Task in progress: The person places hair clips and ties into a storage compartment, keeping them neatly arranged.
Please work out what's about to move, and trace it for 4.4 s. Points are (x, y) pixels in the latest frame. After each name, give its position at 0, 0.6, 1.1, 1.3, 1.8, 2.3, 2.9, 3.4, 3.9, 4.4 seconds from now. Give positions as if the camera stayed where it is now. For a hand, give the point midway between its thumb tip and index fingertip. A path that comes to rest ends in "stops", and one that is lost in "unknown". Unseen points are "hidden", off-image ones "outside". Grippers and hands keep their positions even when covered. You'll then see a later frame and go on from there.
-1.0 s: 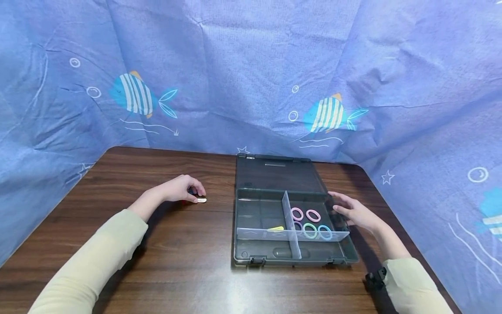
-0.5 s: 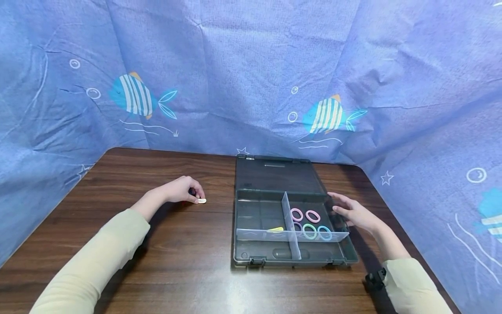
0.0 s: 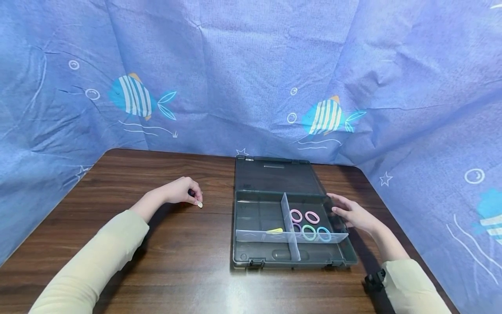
white snap hair clip: (199, 204) (204, 202) (209, 195) (212, 192) (222, 185) (235, 181) (253, 184) (267, 191) (271, 203) (272, 216)
left hand: (198, 205) (202, 202) (208, 195) (210, 192) (221, 186) (236, 180) (255, 183) (269, 191) (276, 202) (276, 217)

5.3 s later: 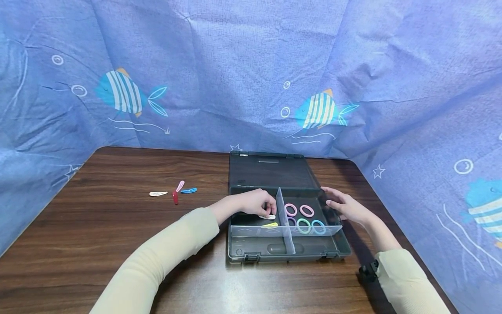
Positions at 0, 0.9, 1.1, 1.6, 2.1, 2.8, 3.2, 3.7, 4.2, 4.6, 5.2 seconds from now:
left hand: (272, 217) (266, 208) (262, 207) (246, 203) (225, 198) (200, 188) (195, 187) (193, 191) (192, 192) (192, 193) (196, 191)

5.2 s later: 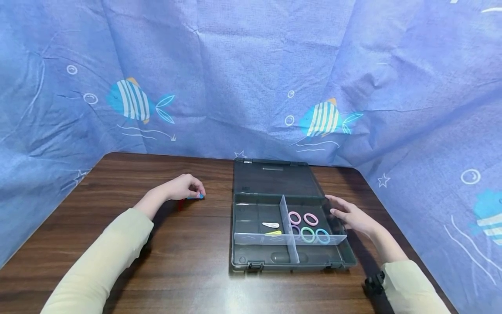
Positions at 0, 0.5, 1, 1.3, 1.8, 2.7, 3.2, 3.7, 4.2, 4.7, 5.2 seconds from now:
blue snap hair clip: (201, 197) (203, 194) (210, 189) (217, 187) (231, 185) (263, 202) (269, 211) (271, 217) stops
left hand: (201, 197) (207, 193) (214, 189) (222, 186) (238, 184) (269, 202) (274, 212) (276, 219) (278, 217) (277, 215) (268, 211)

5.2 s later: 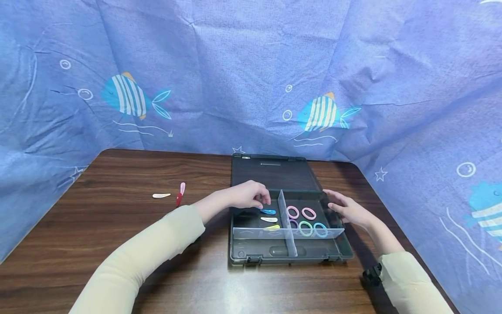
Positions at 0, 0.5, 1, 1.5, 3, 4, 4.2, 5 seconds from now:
cream snap hair clip: (161, 195) (161, 195) (161, 195) hidden (162, 195) (163, 195) (165, 193) (174, 189)
left hand: (266, 207) (254, 205) (234, 200) (211, 195) (161, 196) (163, 197) (165, 195) (179, 187)

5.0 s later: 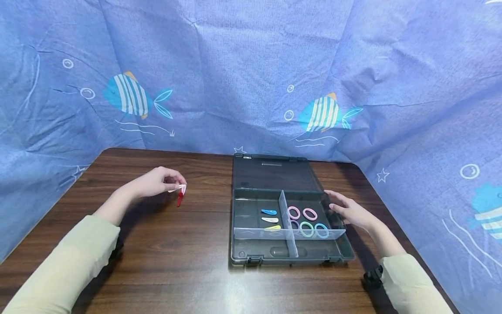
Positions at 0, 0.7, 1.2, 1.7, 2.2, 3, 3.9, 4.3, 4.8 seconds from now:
cream snap hair clip: (176, 188) (196, 181) (212, 180) (228, 186) (244, 199) (251, 222) (249, 226) stops
left hand: (180, 187) (197, 181) (216, 179) (234, 185) (250, 197) (256, 222) (253, 229) (252, 227) (251, 220)

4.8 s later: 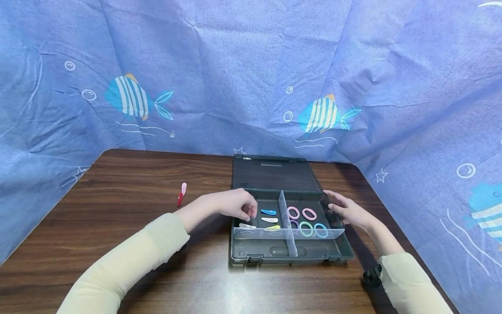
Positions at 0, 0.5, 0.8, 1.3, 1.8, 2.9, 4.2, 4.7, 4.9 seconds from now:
red snap hair clip: (180, 200) (180, 200) (180, 200) (180, 200) (180, 200) (181, 199) (202, 187) (216, 184) (222, 181)
left hand: (251, 220) (242, 213) (230, 207) (209, 198) (191, 195) (181, 200) (200, 189) (215, 185) (220, 183)

